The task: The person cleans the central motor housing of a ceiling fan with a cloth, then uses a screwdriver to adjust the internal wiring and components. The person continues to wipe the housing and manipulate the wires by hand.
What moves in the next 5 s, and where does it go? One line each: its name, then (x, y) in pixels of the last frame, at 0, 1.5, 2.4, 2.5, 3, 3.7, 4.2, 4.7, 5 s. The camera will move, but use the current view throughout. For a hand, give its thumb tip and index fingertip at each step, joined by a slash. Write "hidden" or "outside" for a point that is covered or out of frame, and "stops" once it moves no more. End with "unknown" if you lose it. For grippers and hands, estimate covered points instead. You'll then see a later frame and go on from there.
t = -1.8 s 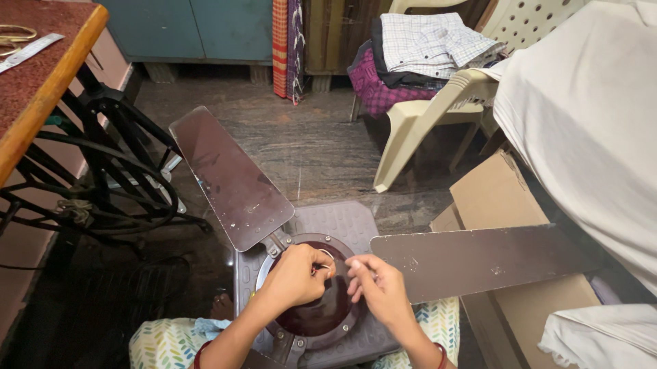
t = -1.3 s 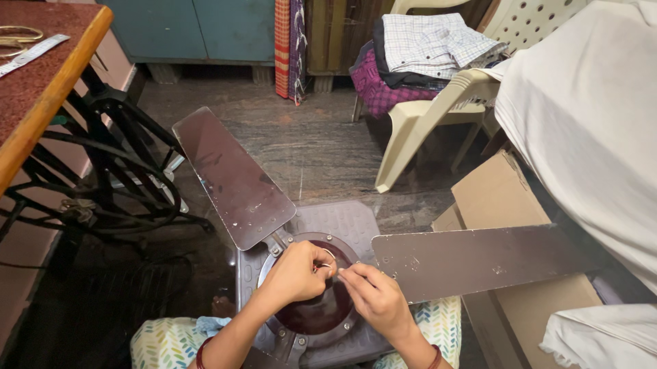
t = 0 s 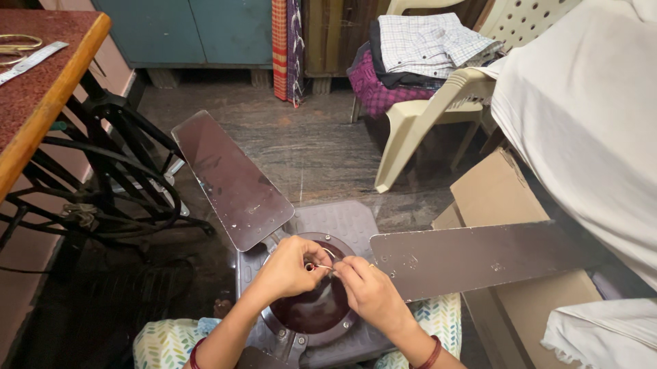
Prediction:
right hand: (341, 276)/(337, 263) (343, 281)/(345, 267) (338, 276)/(340, 268) (339, 275)/(339, 268) (341, 271)/(342, 270) (350, 269)/(339, 271) (338, 274)/(339, 267) (334, 271)/(333, 272) (360, 250)/(356, 248)

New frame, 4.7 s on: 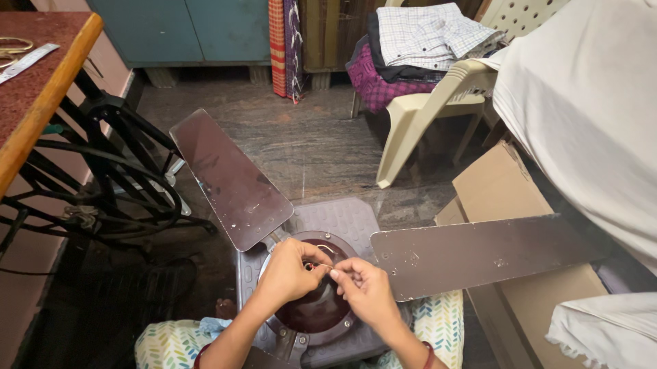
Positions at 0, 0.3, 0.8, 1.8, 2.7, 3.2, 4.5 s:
light blue cloth: (214, 326) (214, 326) hidden hidden hidden hidden (188, 315)
left hand: (325, 268)/(327, 263) (331, 277)/(329, 256) (326, 237)/(328, 227) (324, 251)/(330, 247) (326, 250)/(329, 242) (327, 247)/(328, 242) (247, 357)/(247, 350)
right hand: (334, 272)/(333, 272) (360, 250)/(356, 248) (338, 257)/(337, 249) (337, 252)/(337, 249) (339, 249)/(336, 252) (342, 246)/(342, 243) (338, 359)/(334, 320)

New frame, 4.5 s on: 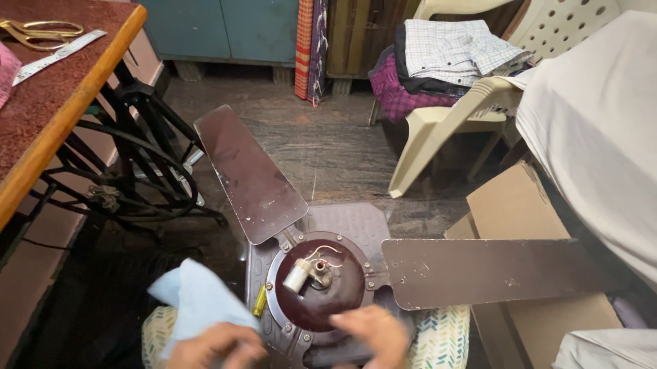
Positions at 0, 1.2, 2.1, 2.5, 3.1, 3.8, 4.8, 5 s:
light blue cloth: (200, 302) (340, 270) (355, 282) (348, 267) (305, 326) (298, 314) (324, 313) (311, 309)
left hand: (251, 350)/(252, 343) (317, 326)/(337, 294) (329, 340)/(330, 290) (331, 340)/(286, 278) (287, 330)/(289, 275) (316, 368)/(277, 277) (303, 354)/(279, 275) (291, 338)/(282, 274)
right hand: (342, 359)/(340, 320) (339, 246)/(341, 236) (362, 300)/(352, 277) (353, 285)/(343, 254) (312, 352)/(303, 330) (307, 354)/(291, 325) (329, 350)/(316, 334) (305, 343)/(294, 327)

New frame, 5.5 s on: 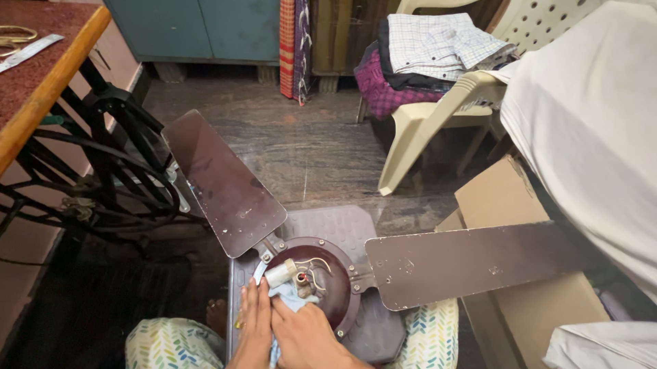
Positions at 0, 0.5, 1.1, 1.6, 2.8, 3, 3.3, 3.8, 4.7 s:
light blue cloth: (288, 305) (290, 315) (273, 300) (321, 324) (332, 325) (331, 324) (334, 325) (353, 330) (351, 331)
thin white fan wires: (319, 270) (319, 270) (319, 270) (319, 270) (321, 280) stops
left hand: (271, 332)/(264, 281) (272, 333)/(264, 282) (291, 361)/(249, 278) outside/(252, 279) (315, 295)/(321, 258) (316, 293)/(324, 262) (321, 291)/(324, 270) stops
right hand: (278, 348)/(274, 310) (283, 362)/(280, 354) (267, 340)/(259, 311) (330, 349)/(322, 325) (327, 301)/(330, 290) (329, 296)/(331, 288) (332, 290)/(334, 286) (340, 290)/(334, 287) (337, 294)/(332, 289)

